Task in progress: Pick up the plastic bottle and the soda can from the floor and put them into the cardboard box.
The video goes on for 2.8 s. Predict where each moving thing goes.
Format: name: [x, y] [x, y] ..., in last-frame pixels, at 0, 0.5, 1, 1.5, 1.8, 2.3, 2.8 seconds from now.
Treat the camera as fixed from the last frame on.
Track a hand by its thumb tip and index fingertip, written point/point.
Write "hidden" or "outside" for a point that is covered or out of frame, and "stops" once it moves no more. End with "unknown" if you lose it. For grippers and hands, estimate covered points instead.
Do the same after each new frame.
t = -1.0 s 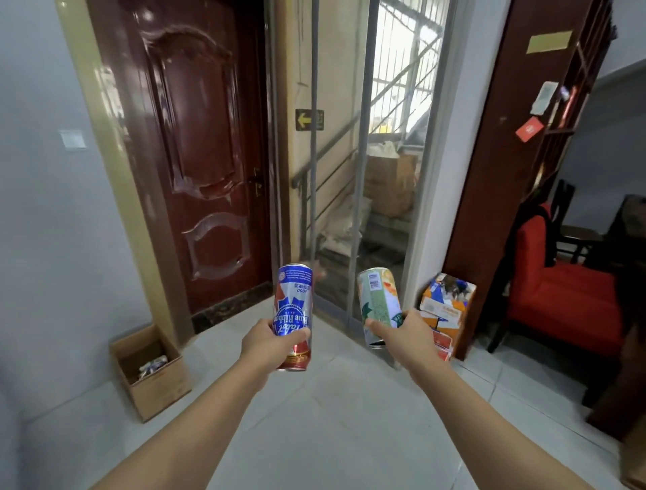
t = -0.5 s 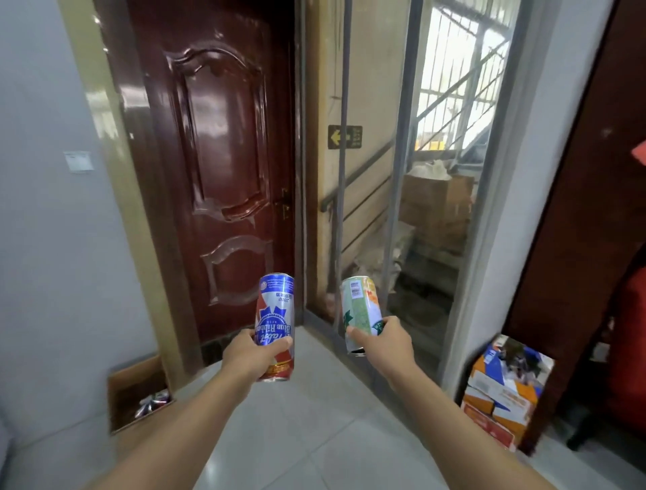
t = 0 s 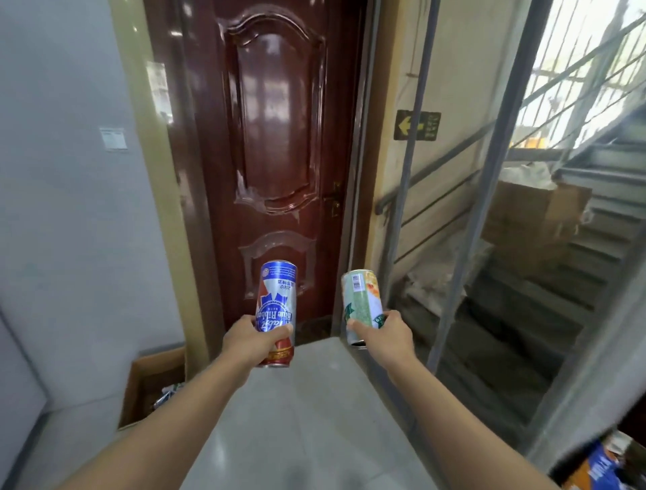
blue and red Pabst Blue Ribbon can: [276, 313] [263, 251] [236, 245] [167, 259] [136, 266] [117, 293] [144, 344]
green and white drink can: [362, 308] [318, 242] [273, 226] [204, 234] [169, 240] [128, 273] [148, 324]
left hand: [293, 329]/[266, 324] [276, 255]/[257, 257] [249, 244]/[230, 254] [178, 253]/[162, 266] [147, 260]/[134, 273] [125, 284]/[119, 301] [149, 334]/[148, 351]
right hand: [350, 319]/[376, 317] [312, 247]/[329, 248] [270, 230]/[280, 232] [202, 238]/[210, 238] [168, 244]/[176, 243] [130, 276]/[136, 273] [151, 325]/[155, 323]

